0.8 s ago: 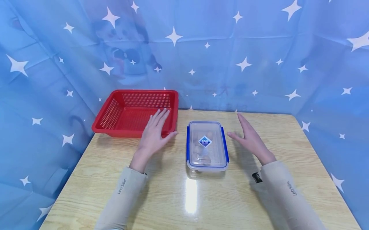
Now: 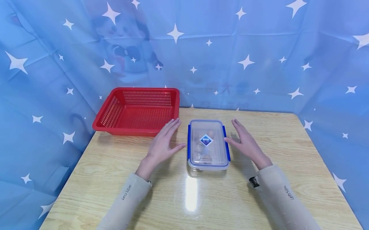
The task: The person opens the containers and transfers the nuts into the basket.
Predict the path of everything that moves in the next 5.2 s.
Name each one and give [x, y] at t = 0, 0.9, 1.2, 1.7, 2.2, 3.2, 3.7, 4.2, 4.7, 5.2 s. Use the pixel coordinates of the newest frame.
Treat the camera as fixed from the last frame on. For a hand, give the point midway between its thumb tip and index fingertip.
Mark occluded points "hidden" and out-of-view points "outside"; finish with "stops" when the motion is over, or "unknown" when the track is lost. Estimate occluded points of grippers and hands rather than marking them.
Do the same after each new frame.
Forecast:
left hand: [188, 133] [198, 148] [200, 151] [201, 151] [200, 149] [199, 148] unknown

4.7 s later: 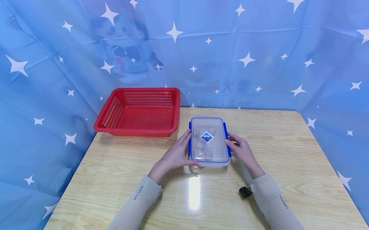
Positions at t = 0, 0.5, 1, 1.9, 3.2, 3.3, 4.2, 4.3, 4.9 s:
right hand: [231, 136] [231, 137] [231, 136] [236, 136] [229, 146] stops

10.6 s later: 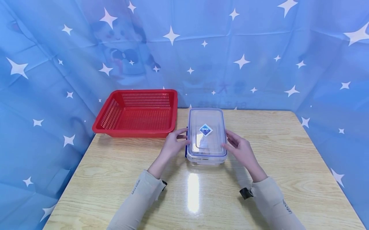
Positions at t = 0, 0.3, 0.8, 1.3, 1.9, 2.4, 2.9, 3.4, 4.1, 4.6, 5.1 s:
clear plastic lid with blue seal: [207, 132] [207, 131] [207, 127] [207, 124] [207, 121] [209, 119] [211, 119] [209, 127] [211, 127] [217, 128] [222, 128]
left hand: [194, 135] [194, 133] [193, 130] [193, 128] [191, 124] [191, 124] [190, 124] [189, 125] [193, 126] [199, 129] [204, 131]
right hand: [229, 137] [229, 135] [230, 132] [231, 128] [233, 127] [235, 126] [236, 127] [238, 128] [240, 129] [245, 129] [249, 130]

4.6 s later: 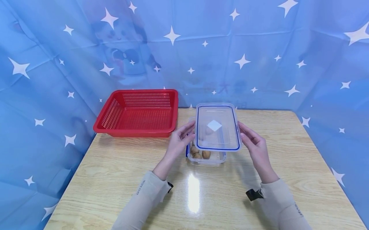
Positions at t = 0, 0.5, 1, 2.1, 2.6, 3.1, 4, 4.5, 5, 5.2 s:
clear plastic lid with blue seal: [217, 127] [222, 128] [231, 129] [255, 137] [263, 142] [263, 146] [260, 150] stops
left hand: [199, 128] [205, 131] [214, 132] [244, 138] [255, 141] [256, 144] [259, 146] [248, 132] [225, 119] [219, 119]
right hand: [246, 129] [250, 130] [258, 132] [281, 140] [289, 144] [288, 147] [283, 145] [269, 136] [251, 133] [246, 133]

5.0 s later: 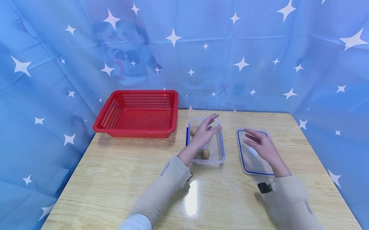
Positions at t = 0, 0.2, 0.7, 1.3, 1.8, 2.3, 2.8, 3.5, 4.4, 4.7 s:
brown walnut: [205, 154] [205, 154] [205, 154] [205, 154] [205, 154] [205, 154] [205, 154] [212, 157] stops
left hand: [225, 120] [218, 120] [213, 125] [214, 133] [217, 141] [217, 147] [217, 153] [218, 159] stops
right hand: [250, 134] [245, 134] [234, 138] [228, 142] [225, 146] [223, 148] [223, 149] unknown

